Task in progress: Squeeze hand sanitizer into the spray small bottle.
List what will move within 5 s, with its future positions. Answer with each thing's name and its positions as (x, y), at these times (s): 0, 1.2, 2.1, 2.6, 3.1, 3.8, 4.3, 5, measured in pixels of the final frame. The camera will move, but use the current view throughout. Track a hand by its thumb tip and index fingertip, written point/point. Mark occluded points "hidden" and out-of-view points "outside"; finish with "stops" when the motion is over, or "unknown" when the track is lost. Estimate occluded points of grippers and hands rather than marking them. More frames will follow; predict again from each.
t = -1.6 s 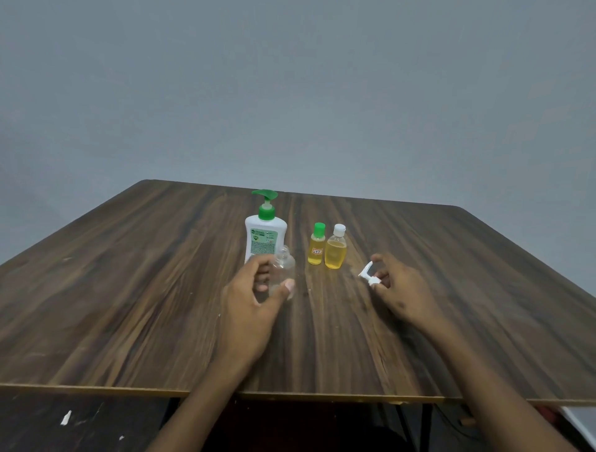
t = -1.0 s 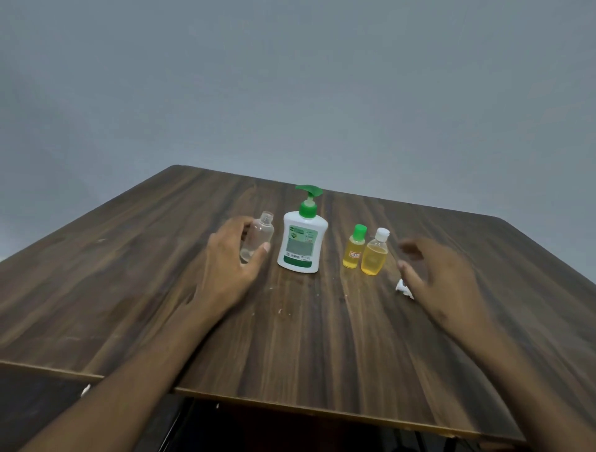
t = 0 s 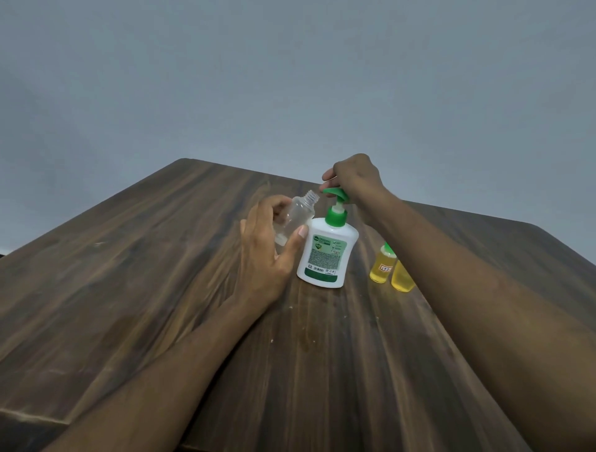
left hand: (300, 227)/(290, 206) (300, 222)/(297, 189) (300, 228)/(297, 203) (298, 226)/(297, 199) (297, 227)/(289, 199) (299, 228)/(294, 203) stops
right hand: (338, 177)/(326, 181) (336, 181)/(331, 188) (332, 180)/(333, 192) (333, 179)/(333, 191) (333, 175)/(337, 186) stops

